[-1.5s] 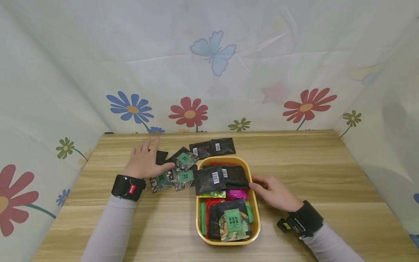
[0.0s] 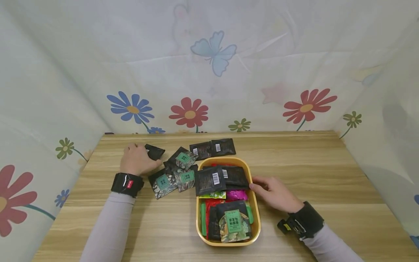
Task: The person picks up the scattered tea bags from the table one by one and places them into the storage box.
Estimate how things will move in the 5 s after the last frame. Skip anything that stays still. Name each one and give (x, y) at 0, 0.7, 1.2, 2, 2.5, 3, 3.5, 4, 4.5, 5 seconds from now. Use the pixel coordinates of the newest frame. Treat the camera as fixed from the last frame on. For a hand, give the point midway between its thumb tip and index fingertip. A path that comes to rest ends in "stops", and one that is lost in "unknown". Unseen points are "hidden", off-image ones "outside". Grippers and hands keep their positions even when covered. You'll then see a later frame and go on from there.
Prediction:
black tea bag with barcode: (153, 152) (213, 161) (236, 167) (238, 181) stops
tea bag with green label: (162, 183) (162, 183) (162, 183) (162, 183) (162, 183) (165, 181) (165, 172) (195, 181) (218, 207) (214, 213)
left hand: (157, 155) (217, 159) (238, 166) (212, 164) (179, 173) (172, 180) (170, 171) (202, 178) (231, 193) (203, 164)

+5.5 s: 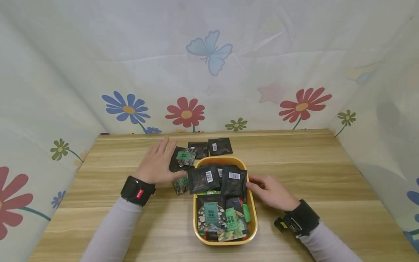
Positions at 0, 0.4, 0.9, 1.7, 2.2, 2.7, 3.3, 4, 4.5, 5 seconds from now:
tea bag with green label: (184, 156) (184, 156) (185, 159) (187, 161) (185, 155) (203, 165) (228, 199) (230, 218) stops
left hand: (185, 156) (191, 155) (192, 155) (192, 159) (189, 154) (209, 164) (240, 196) (186, 157) (191, 174) (192, 179)

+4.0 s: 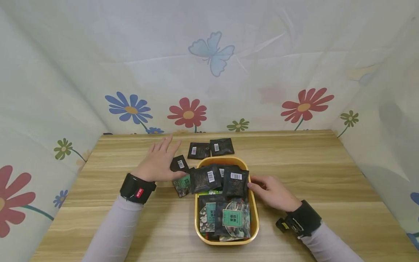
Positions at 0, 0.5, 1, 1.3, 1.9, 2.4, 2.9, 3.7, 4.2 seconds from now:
tea bag with green label: (183, 185) (183, 185) (188, 181) (188, 181) (187, 171) (185, 169) (180, 165) (211, 176) (222, 198)
left hand: (188, 157) (193, 174) (194, 179) (193, 178) (190, 171) (189, 168) (183, 163) (217, 174) (218, 173)

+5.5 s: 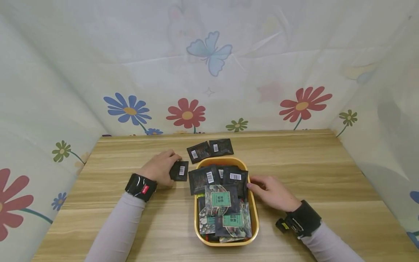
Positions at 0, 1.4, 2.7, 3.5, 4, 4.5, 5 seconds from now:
black tea bag with barcode: (178, 171) (225, 190) (224, 222) stops
black tea bag with barcode: (199, 152) (199, 152) (199, 152) (202, 151) (196, 143) (216, 160) (233, 196)
left hand: (182, 170) (230, 188) (203, 146) (207, 149) (201, 145) (223, 160) (245, 185)

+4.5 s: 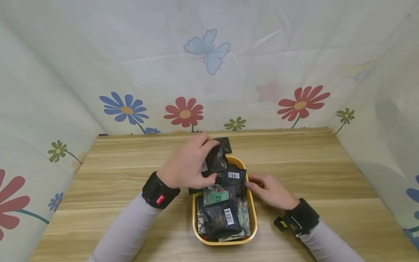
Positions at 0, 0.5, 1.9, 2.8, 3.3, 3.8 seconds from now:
black tea bag with barcode: (214, 160) (230, 195) stops
black tea bag with barcode: (223, 144) (223, 144) (220, 146) (203, 148) (201, 144) (220, 160)
left hand: (221, 159) (243, 185) (223, 150) (209, 149) (207, 145) (225, 160)

